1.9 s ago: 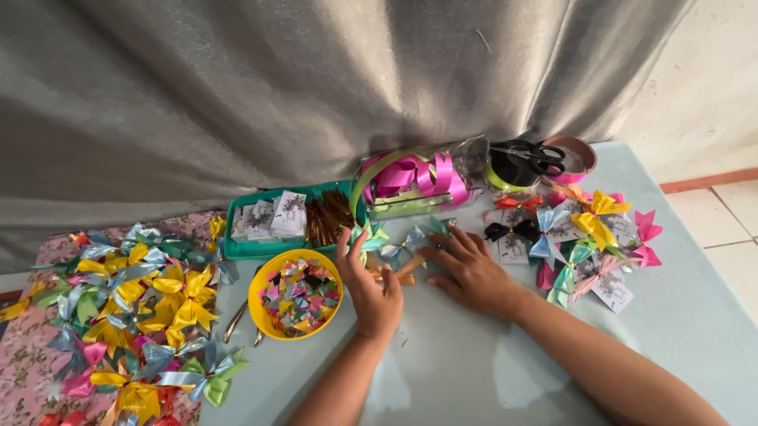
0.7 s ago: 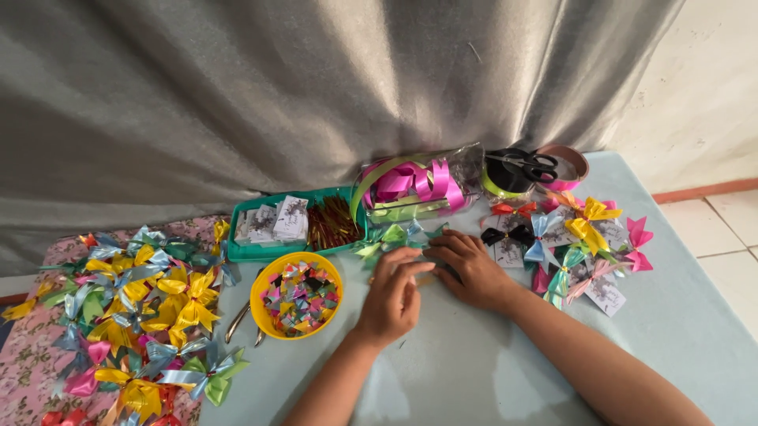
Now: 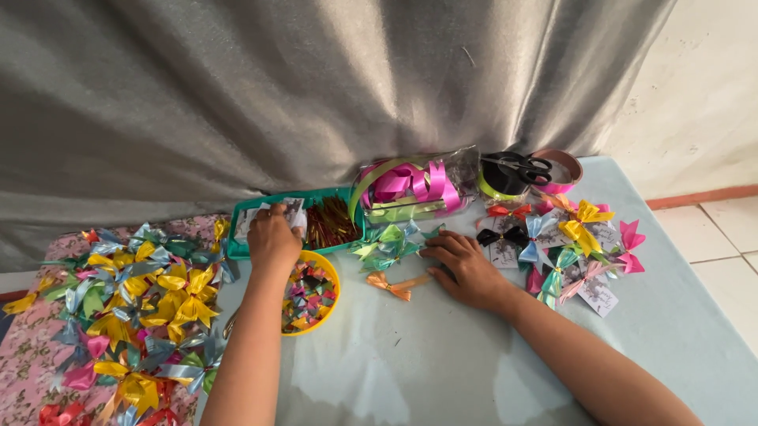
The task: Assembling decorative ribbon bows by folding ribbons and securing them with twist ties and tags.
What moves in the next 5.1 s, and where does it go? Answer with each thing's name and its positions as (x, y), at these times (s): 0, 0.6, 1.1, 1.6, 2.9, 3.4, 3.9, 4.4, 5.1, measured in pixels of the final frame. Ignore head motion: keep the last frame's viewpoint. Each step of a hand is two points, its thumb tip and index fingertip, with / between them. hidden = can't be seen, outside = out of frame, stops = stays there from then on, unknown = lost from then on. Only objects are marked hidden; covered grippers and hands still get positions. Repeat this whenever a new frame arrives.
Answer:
orange ribbon bow: (394, 285) (394, 285) (394, 285) (408, 307) (420, 256) (413, 269) (397, 280) (403, 286) (393, 268)
white printed paper tag: (293, 213) (289, 213) (370, 229) (399, 253) (397, 313) stops
left hand: (297, 229)/(281, 212) (289, 227)/(270, 205) (378, 249)/(368, 215) (404, 279)/(404, 264) (401, 277)/(391, 250) (412, 281)/(412, 266) (420, 288)/(417, 273) (416, 293)/(420, 289) (410, 285)/(409, 273)
right hand: (428, 271)/(424, 254) (428, 271)/(424, 254) (428, 273)/(425, 248) (418, 300)/(414, 297) (444, 260)/(441, 245) (423, 286)/(419, 265) (427, 282)/(420, 280) (428, 283)/(431, 288) (428, 282)/(424, 274)

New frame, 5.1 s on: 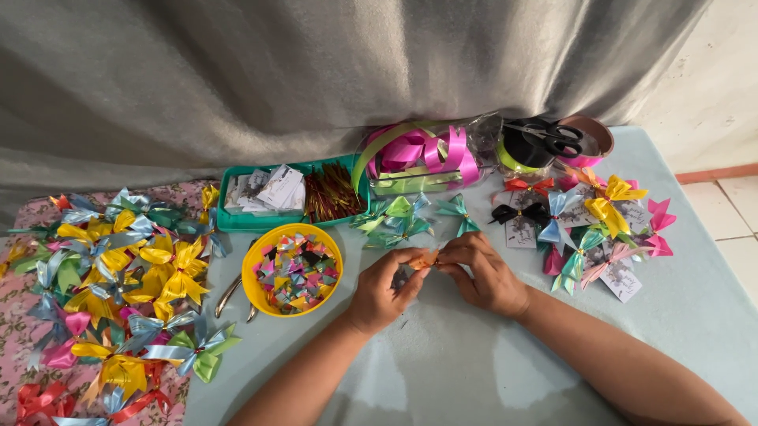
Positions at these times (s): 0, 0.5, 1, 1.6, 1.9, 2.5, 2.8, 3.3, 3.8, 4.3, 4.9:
orange ribbon bow: (424, 262) (426, 249) (422, 252) (432, 257) (432, 259) (427, 259) (431, 256) (432, 250) (430, 247) (432, 248) (426, 240)
left hand: (425, 267)/(424, 254) (422, 264)/(419, 237) (423, 260)/(402, 224) (422, 261)/(422, 257) (422, 263)/(423, 260) (423, 262)/(424, 262) (423, 264)/(425, 265) (425, 264)/(426, 263) (432, 267)/(427, 269) (427, 264)/(426, 267) (430, 263)/(426, 263)
right hand: (443, 264)/(440, 256) (430, 278)/(431, 254) (442, 258)/(434, 256) (437, 265)/(433, 250) (435, 265)/(433, 252) (434, 263)/(431, 251) (435, 261)/(441, 250) stops

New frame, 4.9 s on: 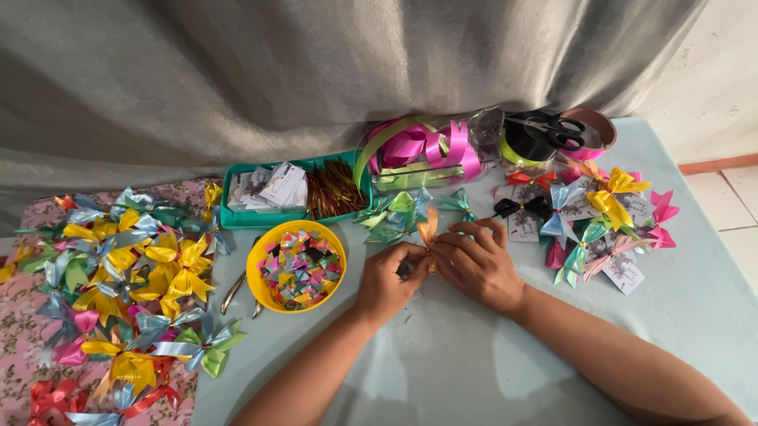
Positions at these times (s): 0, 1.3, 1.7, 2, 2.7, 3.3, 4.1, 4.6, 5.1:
orange ribbon bow: (428, 235) (425, 238) (437, 243) (446, 235) (447, 261) (438, 242) (451, 261) (450, 270) (457, 275)
left hand: (432, 259)/(428, 259) (432, 258)/(427, 254) (426, 254)/(427, 250) (423, 252)/(430, 251) (426, 257)/(426, 251) (425, 257)/(421, 254) (428, 258)/(430, 252) (440, 275)/(438, 261) (442, 271)/(443, 264)
right hand: (435, 252)/(432, 248) (432, 248)/(434, 246) (433, 260)/(437, 253) (439, 251)/(437, 253) (448, 258)/(440, 272) (451, 245)/(444, 264) (474, 223)/(459, 208) (450, 250)/(444, 251) (449, 247)/(444, 254)

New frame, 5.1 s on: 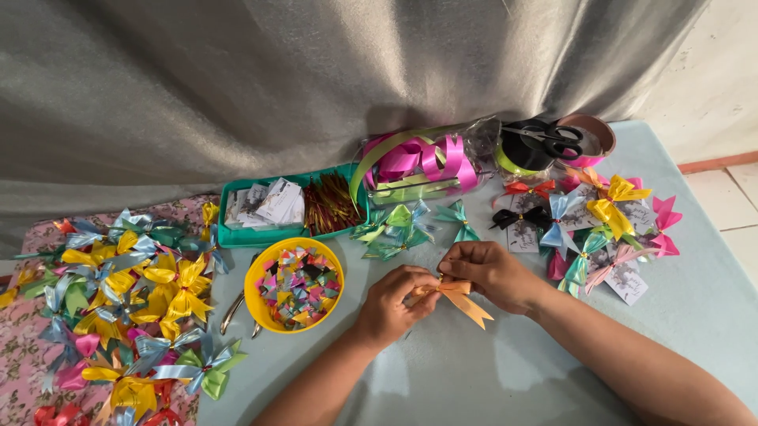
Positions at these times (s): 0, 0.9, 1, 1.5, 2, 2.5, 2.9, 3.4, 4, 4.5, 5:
orange ribbon bow: (454, 293) (458, 293) (458, 292) (451, 288) (455, 296) (455, 303) (419, 293) (416, 272) (414, 250) (402, 244) (396, 242)
white printed paper tag: (408, 309) (408, 309) (408, 309) (408, 309) (408, 309) (408, 309) (408, 309) (408, 309) (408, 309) (401, 308) (419, 287)
left hand: (438, 290)/(439, 283) (442, 291)/(445, 287) (441, 290)/(443, 285) (432, 288)/(439, 290) (433, 289)/(438, 291) (431, 293)/(441, 302) (442, 291)/(441, 291) (435, 288)/(432, 288) (402, 255)/(401, 249) (387, 251)/(387, 239) (388, 250)/(386, 239)
right hand: (445, 264)/(441, 270) (444, 264)/(442, 267) (444, 263)/(441, 265) (447, 269)/(443, 269) (448, 271)/(443, 271) (449, 279)/(446, 273) (443, 279)/(438, 279) (437, 285)/(435, 284) (449, 260)/(453, 244) (405, 326)/(392, 288) (415, 297)/(410, 289)

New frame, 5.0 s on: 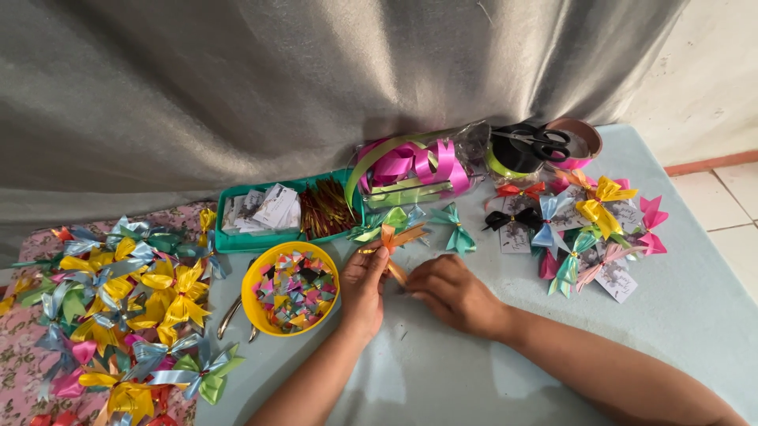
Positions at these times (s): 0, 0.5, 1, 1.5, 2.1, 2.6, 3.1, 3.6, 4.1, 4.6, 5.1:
orange ribbon bow: (392, 244) (395, 248) (405, 249) (437, 278) (421, 279) (397, 259) (398, 264) (399, 261) (412, 260) (425, 262) (429, 266)
white printed paper tag: (415, 286) (432, 266) (449, 246) (452, 234) (442, 240) (450, 231) (442, 240) (440, 245) (427, 260) (426, 281) (432, 289)
left hand: (384, 251)/(382, 241) (387, 251)/(388, 245) (396, 255)/(393, 247) (425, 278)/(417, 270) (411, 274)/(416, 271) (402, 265)/(402, 262) (403, 266)/(405, 261) (403, 265)/(405, 259) (402, 260)/(402, 255) (411, 264)/(408, 260) (422, 271)/(403, 264)
right hand: (411, 296)/(406, 288) (461, 248)/(446, 252) (463, 241)/(465, 228) (460, 236)/(475, 215) (461, 233)/(452, 222) (461, 236)/(474, 207) (450, 249)/(455, 230) (447, 252)/(452, 244) (428, 277)/(427, 248) (430, 279)/(430, 258) (427, 280)/(426, 245)

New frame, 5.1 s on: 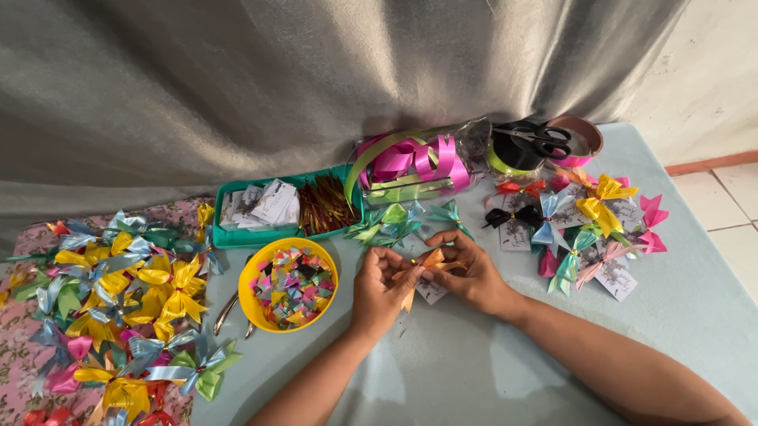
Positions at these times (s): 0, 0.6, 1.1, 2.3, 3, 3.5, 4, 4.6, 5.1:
orange ribbon bow: (429, 264) (432, 264) (426, 261) (436, 284) (414, 275) (421, 272) (437, 283) (436, 290) (438, 290)
white printed paper tag: (431, 288) (435, 287) (432, 288) (427, 302) (428, 300) (425, 296) (422, 300) (425, 307) (428, 309)
left hand: (421, 269)/(402, 262) (426, 271)/(420, 258) (417, 270)/(415, 260) (425, 277)/(421, 271) (417, 275)/(420, 271) (413, 269)/(419, 264) (424, 274)/(422, 267) (433, 287)/(428, 277) (432, 286)/(430, 281)
right hand: (426, 278)/(426, 243) (429, 274)/(428, 251) (435, 260)/(428, 241) (432, 278)/(424, 272) (431, 279)/(424, 273) (427, 277)/(422, 270) (442, 254)/(433, 242) (430, 273)/(425, 272) (434, 274)/(428, 257)

